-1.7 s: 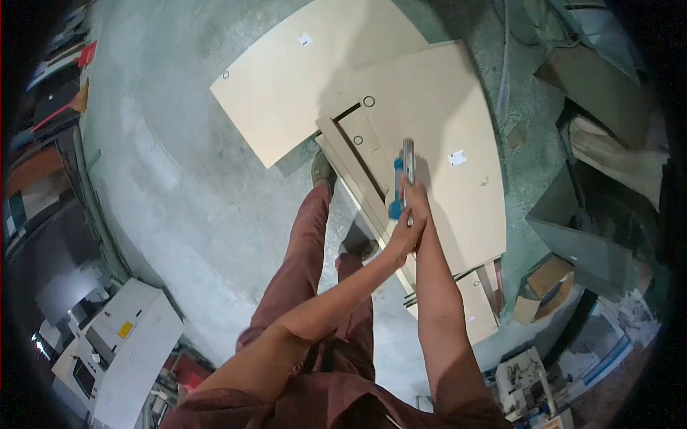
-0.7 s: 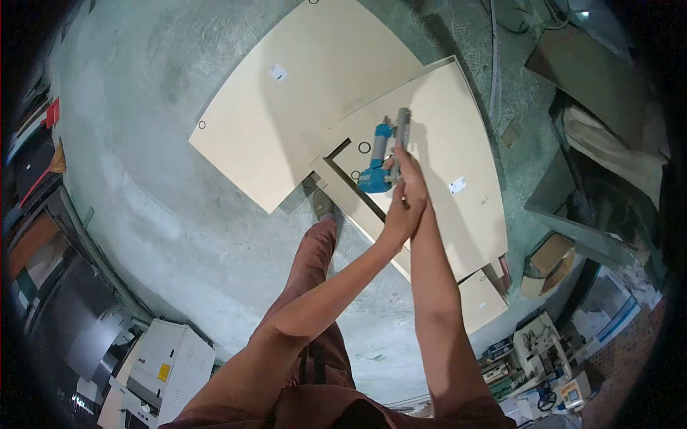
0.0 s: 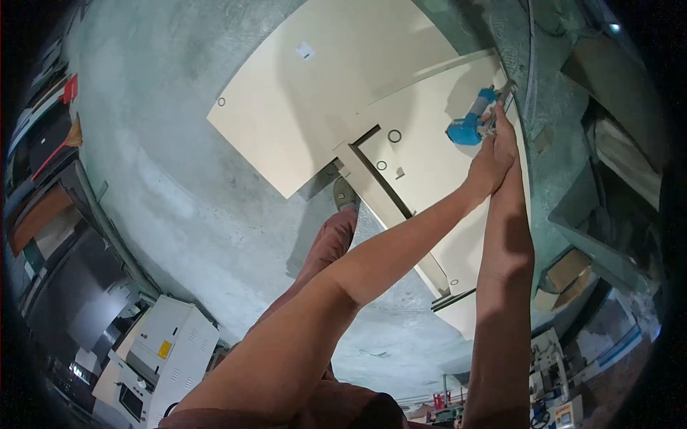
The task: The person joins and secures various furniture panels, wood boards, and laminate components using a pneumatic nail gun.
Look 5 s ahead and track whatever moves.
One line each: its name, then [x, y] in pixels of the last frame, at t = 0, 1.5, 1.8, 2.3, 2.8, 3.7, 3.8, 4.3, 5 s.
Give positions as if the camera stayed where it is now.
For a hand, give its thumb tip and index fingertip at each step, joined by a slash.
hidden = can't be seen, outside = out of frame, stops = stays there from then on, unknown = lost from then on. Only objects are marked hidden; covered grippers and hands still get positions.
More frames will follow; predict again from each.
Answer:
blue and silver pneumatic nail gun: [482, 114] [222, 332] [188, 301] [203, 279] [231, 246] [179, 156] [178, 148] [229, 152] [279, 131]
left hand: [511, 154]/[495, 140] [215, 376]/[227, 356] [182, 341]/[188, 322] [198, 313]/[201, 289] [215, 283]/[220, 264] [165, 198]/[174, 188] [164, 185]/[174, 178] [199, 200]/[207, 180] [201, 170]/[219, 156]
right hand: [499, 103]/[488, 112] [231, 326]/[236, 327] [196, 296]/[198, 296] [208, 274]/[206, 271] [233, 249]/[242, 243] [188, 156]/[201, 150] [187, 146]/[197, 140] [230, 155]/[243, 151] [285, 125]/[297, 126]

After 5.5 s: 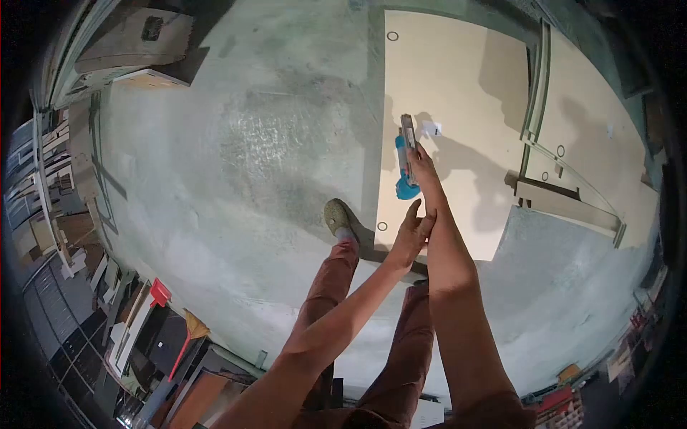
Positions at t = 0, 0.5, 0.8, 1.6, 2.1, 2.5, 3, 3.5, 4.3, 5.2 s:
blue and silver pneumatic nail gun: [407, 156] [429, 247] [464, 325] [502, 410] [469, 413] [483, 399] outside outside outside outside
left hand: [434, 213]/[418, 204] [438, 317]/[441, 292] [433, 383]/[437, 359] outside outside outside outside outside outside outside
right hand: [408, 148]/[409, 142] [424, 263]/[434, 260] [460, 338]/[468, 329] [493, 415]/[496, 410] [459, 423]/[469, 413] [477, 409]/[488, 398] outside outside outside outside

